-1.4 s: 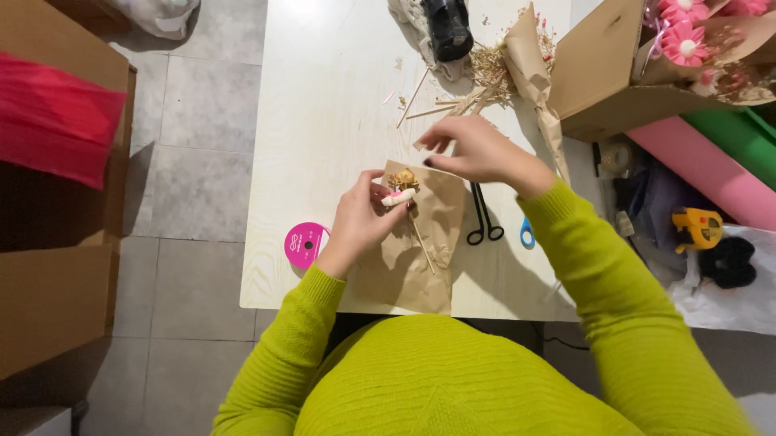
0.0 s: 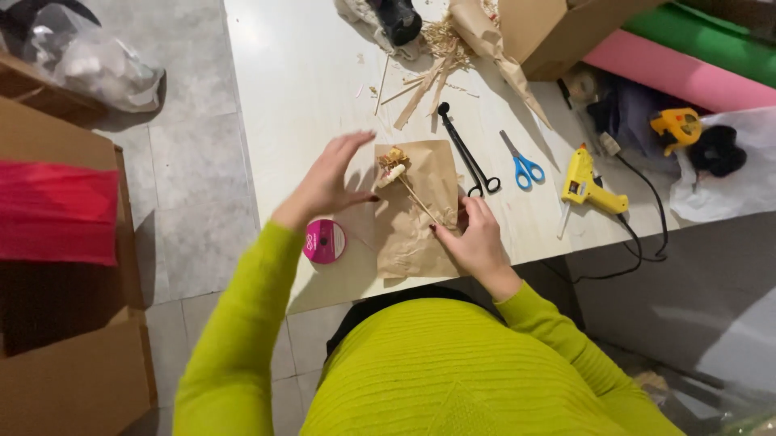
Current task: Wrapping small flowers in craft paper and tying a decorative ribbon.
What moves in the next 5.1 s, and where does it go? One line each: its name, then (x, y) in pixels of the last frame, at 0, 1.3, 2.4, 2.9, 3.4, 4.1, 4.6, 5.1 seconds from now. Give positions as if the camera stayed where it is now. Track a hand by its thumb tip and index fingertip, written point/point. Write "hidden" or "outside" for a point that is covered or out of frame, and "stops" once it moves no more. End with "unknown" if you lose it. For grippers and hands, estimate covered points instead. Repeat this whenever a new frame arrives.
small flower sprig with pink-white daisy and dried yellow bloom: (394, 170) (387, 172) (380, 155) hidden hidden hidden hidden hidden
left hand: (373, 188)/(368, 132) (381, 193)/(405, 158) (384, 169)/(397, 154) (379, 182)/(417, 165) (380, 178)/(407, 168) (382, 173)/(408, 163) (385, 185)/(399, 167) (377, 190)/(394, 175)
right hand: (436, 223)/(454, 198) (450, 206)/(451, 192) (460, 197)/(454, 188) (458, 205)/(453, 196) (443, 272)/(457, 207) (441, 198)/(441, 171) (444, 192)/(440, 180) (458, 212)/(452, 200)

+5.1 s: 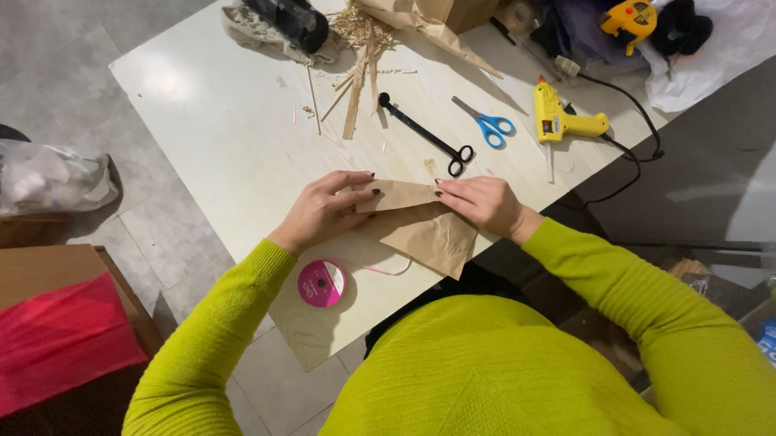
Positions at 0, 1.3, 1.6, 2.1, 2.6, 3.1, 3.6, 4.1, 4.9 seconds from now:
small flower sprig with pink-white daisy and dried yellow bloom: hidden hidden hidden hidden hidden (420, 256) (369, 224) (347, 218) (308, 155)
brown kraft wrapping paper sheet: (418, 218) (421, 205) (425, 206) (424, 206) (465, 221) (489, 260) (457, 226) (427, 230) (396, 195)
left hand: (364, 213)/(375, 193) (363, 242)/(382, 212) (376, 236)/(379, 216) (376, 242)/(380, 205) (395, 257)/(422, 234) (448, 294)/(493, 315) (413, 279)/(459, 313) (386, 259)/(429, 311) (413, 193)/(360, 125)
right hand: (453, 203)/(442, 194) (460, 180)/(462, 180) (458, 178)/(463, 182) (461, 177)/(464, 183) (474, 187)/(456, 196) (473, 242)/(456, 252) (479, 202)/(436, 193) (450, 224)/(422, 235) (448, 158)/(425, 156)

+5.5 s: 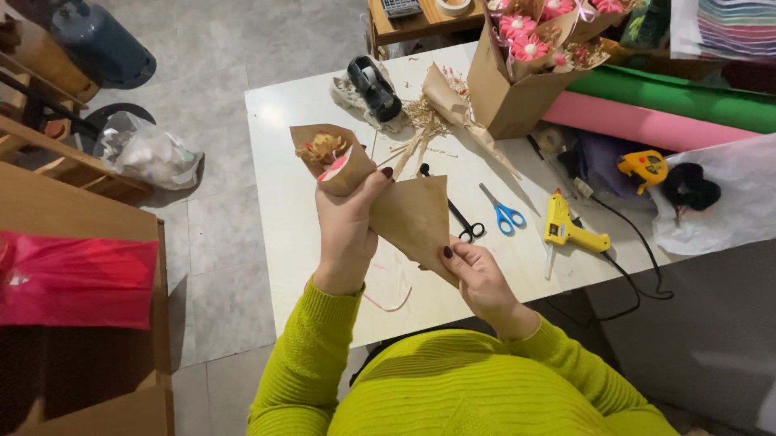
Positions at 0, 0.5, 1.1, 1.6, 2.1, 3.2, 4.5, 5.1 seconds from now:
small flower sprig with pink-white daisy and dried yellow bloom: (327, 156) (348, 163) (366, 181) (366, 191) (349, 176) (373, 174) (367, 167) (361, 179)
brown kraft wrapping paper sheet: (388, 210) (400, 220) (401, 238) (400, 240) (390, 222) (399, 219) (400, 217) (387, 205)
left hand: (382, 175)/(367, 159) (404, 202)/(374, 167) (424, 235)/(410, 186) (429, 242)/(414, 191) (412, 212)/(396, 194) (422, 212)/(411, 191) (426, 213)/(413, 172) (415, 192)/(407, 185)
right hand: (446, 253)/(427, 242) (446, 269)/(424, 261) (449, 235)/(424, 233) (442, 238)/(420, 258) (439, 243)/(422, 269) (391, 264)/(398, 250) (406, 287)/(406, 265) (416, 242)/(421, 237)

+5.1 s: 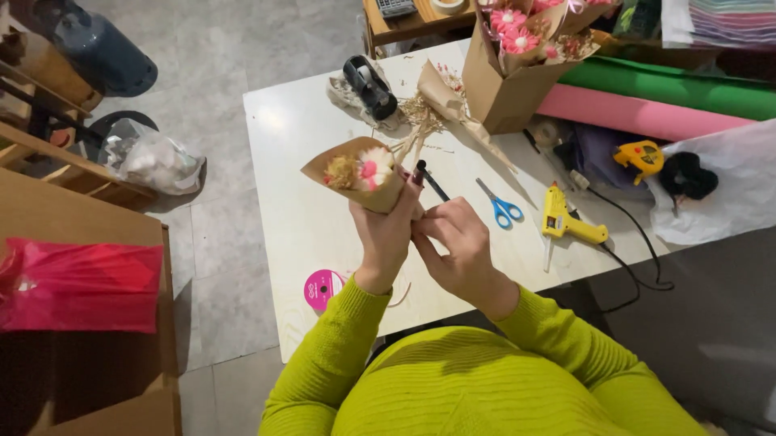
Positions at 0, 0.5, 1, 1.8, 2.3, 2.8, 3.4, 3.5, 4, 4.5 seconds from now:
small flower sprig with pink-white daisy and dried yellow bloom: (359, 171) (348, 170) (339, 158) (327, 71) hidden hidden hidden hidden hidden (356, 60)
brown kraft wrapping paper sheet: (386, 196) (381, 197) (373, 187) (342, 128) (358, 104) (353, 91) (377, 88) (378, 89) (380, 89) (352, 90)
left hand: (413, 183)/(405, 176) (413, 186)/(397, 172) (403, 181)/(388, 158) (356, 105)/(362, 104) (373, 105)/(375, 97) (370, 91)/(372, 80) (385, 108)/(390, 92) (385, 109)/(390, 93) (386, 109)/(390, 90) (367, 97)/(375, 78)
right hand: (415, 232)/(419, 227) (419, 229)/(424, 224) (419, 228)/(434, 211) (408, 95)/(408, 96) (396, 85)/(394, 89) (408, 102)/(408, 104) (403, 107)/(409, 109) (402, 103)/(410, 106) (409, 108)/(413, 111) (397, 106)/(407, 109)

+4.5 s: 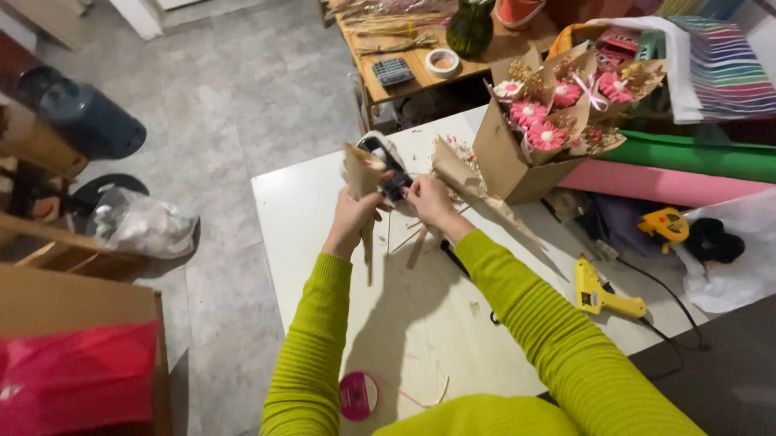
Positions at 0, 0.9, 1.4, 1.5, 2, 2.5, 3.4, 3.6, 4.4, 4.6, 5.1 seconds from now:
small flower sprig with pink-white daisy and dried yellow bloom: (367, 161) (309, 307) (320, 308) (339, 306) (358, 307) (372, 309) (369, 315) (368, 319) (353, 335) (367, 329) (338, 336)
brown kraft wrapping paper sheet: (364, 190) (365, 330) (378, 342) (388, 345) (404, 348) (413, 356) (412, 362) (416, 365) (408, 354) (414, 358) (396, 347)
left hand: (380, 197)/(387, 177) (386, 321)/(365, 295) (396, 340)/(389, 324) (415, 351)/(417, 327) (431, 351)/(422, 328) (441, 353)/(429, 333) (439, 352)/(430, 332) (433, 357)/(427, 330) (430, 341)/(419, 327) (441, 365)/(441, 343) (416, 324)/(407, 307)
right hand: (404, 190)/(415, 191) (425, 381)/(428, 307) (437, 368)/(438, 307) (442, 359)/(430, 310) (462, 370)/(435, 319) (483, 350)/(511, 278) (488, 329)/(508, 266) (474, 363)/(442, 314) (454, 391)/(493, 338) (461, 395)/(478, 317) (436, 389)/(493, 375)

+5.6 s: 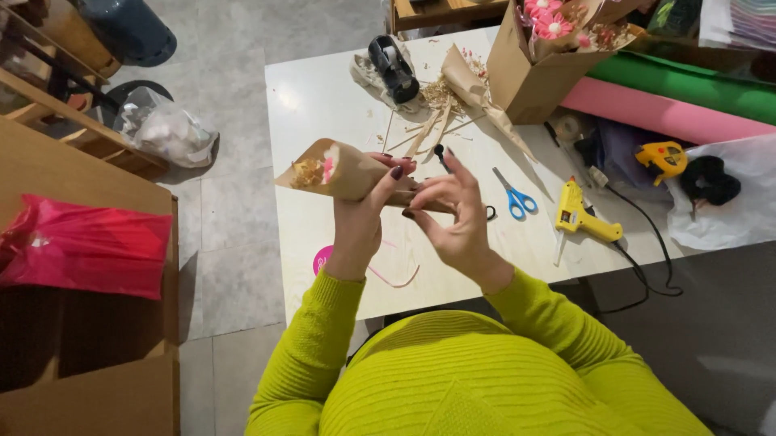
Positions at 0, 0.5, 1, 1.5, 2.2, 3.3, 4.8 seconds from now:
small flower sprig with pink-white daisy and dried yellow bloom: (316, 170) (305, 173) (289, 175) (286, 175) (298, 185) (305, 193) (313, 210)
brown kraft wrapping paper sheet: (366, 180) (361, 185) (366, 187) (359, 187) (366, 190) (368, 195) (370, 202)
left hand: (395, 172)/(389, 160) (385, 169)/(376, 161) (387, 180)/(370, 160) (380, 181)/(368, 164) (380, 173)/(369, 168) (398, 198)/(380, 172) (408, 211)/(390, 179)
right hand: (410, 213)/(446, 154) (409, 227)/(452, 195) (460, 214)/(492, 163) (469, 214)/(478, 175) (400, 220)/(424, 202) (442, 215)/(449, 212) (425, 203)/(428, 198)

